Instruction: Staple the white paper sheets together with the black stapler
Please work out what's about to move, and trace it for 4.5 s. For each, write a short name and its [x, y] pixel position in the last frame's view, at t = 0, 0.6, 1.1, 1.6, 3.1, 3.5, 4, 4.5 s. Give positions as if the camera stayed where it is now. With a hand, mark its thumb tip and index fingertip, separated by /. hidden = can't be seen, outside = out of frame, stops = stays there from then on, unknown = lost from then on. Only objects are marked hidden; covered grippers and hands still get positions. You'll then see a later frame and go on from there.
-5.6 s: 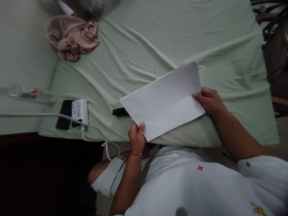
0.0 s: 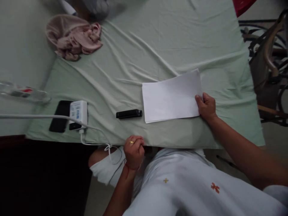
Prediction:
stack of white paper sheets: [172, 98] [171, 100] [176, 100] [180, 116] [183, 112] [184, 112] [188, 113] [190, 114]
left hand: [138, 144]/[144, 147] [144, 138]/[148, 141] [140, 133]/[144, 134] [155, 124]/[150, 131] [152, 125]/[152, 131] [153, 128]/[152, 130] [157, 131]/[152, 128] [157, 131]/[154, 128]
right hand: [195, 96]/[202, 103] [194, 97]/[202, 103] [201, 101]/[203, 103] [206, 114]/[208, 117] [208, 115]/[208, 115] [212, 115]/[210, 115] [214, 116]/[214, 115] [217, 117]/[219, 117]

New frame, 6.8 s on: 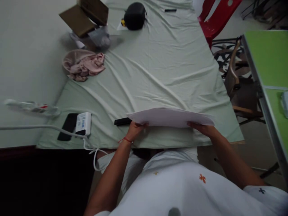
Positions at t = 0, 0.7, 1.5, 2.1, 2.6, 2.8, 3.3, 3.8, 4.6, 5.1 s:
stack of white paper sheets: [169, 118] [168, 115] [166, 114] [167, 114] [164, 117] [162, 120] [167, 126] [170, 122] [165, 120] [168, 119]
left hand: [150, 123]/[147, 121] [150, 121]/[149, 118] [150, 122]/[150, 124] [149, 127]/[148, 129] [148, 125]/[146, 122] [147, 126]/[146, 123] [146, 121]/[148, 124] [144, 125]/[147, 128] [141, 127]/[143, 133] [140, 128]/[140, 136]
right hand: [186, 123]/[188, 120] [184, 124]/[182, 121] [185, 118]/[186, 121] [186, 126]/[185, 125] [186, 128]/[190, 130] [187, 130]/[188, 132] [184, 127]/[184, 128] [186, 125]/[186, 130] [182, 130]/[184, 132] [186, 130]/[187, 129]

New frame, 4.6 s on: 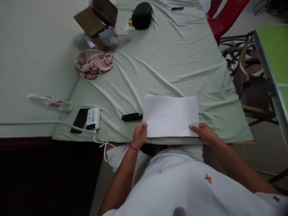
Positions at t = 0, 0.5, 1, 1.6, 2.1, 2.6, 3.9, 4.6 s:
stack of white paper sheets: [171, 116] [173, 115] [172, 118] [173, 115] [174, 115] [174, 133] [174, 115] [162, 104]
right hand: [188, 127]/[189, 130] [192, 127]/[193, 126] [188, 128]/[190, 131] [189, 123]/[191, 130] [189, 127]/[189, 130] [193, 127]/[193, 125] [190, 123]/[196, 128] [177, 112]/[180, 114]

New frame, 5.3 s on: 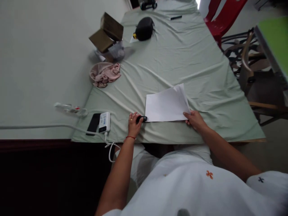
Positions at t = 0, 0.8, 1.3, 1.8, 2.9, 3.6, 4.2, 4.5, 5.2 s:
stack of white paper sheets: [167, 106] [171, 118] [173, 110] [175, 108] [179, 104] [179, 107] stops
left hand: [142, 117]/[141, 117] [155, 123]/[155, 122] [156, 119]/[155, 118] [157, 117]/[155, 122] [159, 121]/[152, 118] [157, 120]/[153, 119] [157, 121]/[153, 122] [157, 121]/[152, 120] [154, 119]/[155, 121]
right hand: [181, 112]/[183, 116] [194, 117]/[196, 121] [192, 101]/[195, 104] [193, 100]/[195, 101] [197, 95]/[202, 101] [196, 96]/[198, 99] [195, 96]/[200, 100] [197, 95]/[200, 97] [195, 96]/[200, 100]

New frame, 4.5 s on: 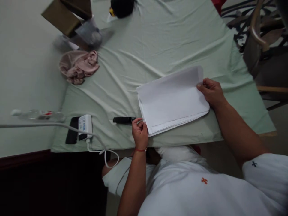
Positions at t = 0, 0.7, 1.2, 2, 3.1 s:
left hand: [147, 121]/[141, 120] [141, 119]/[145, 121] [147, 119]/[144, 121] stops

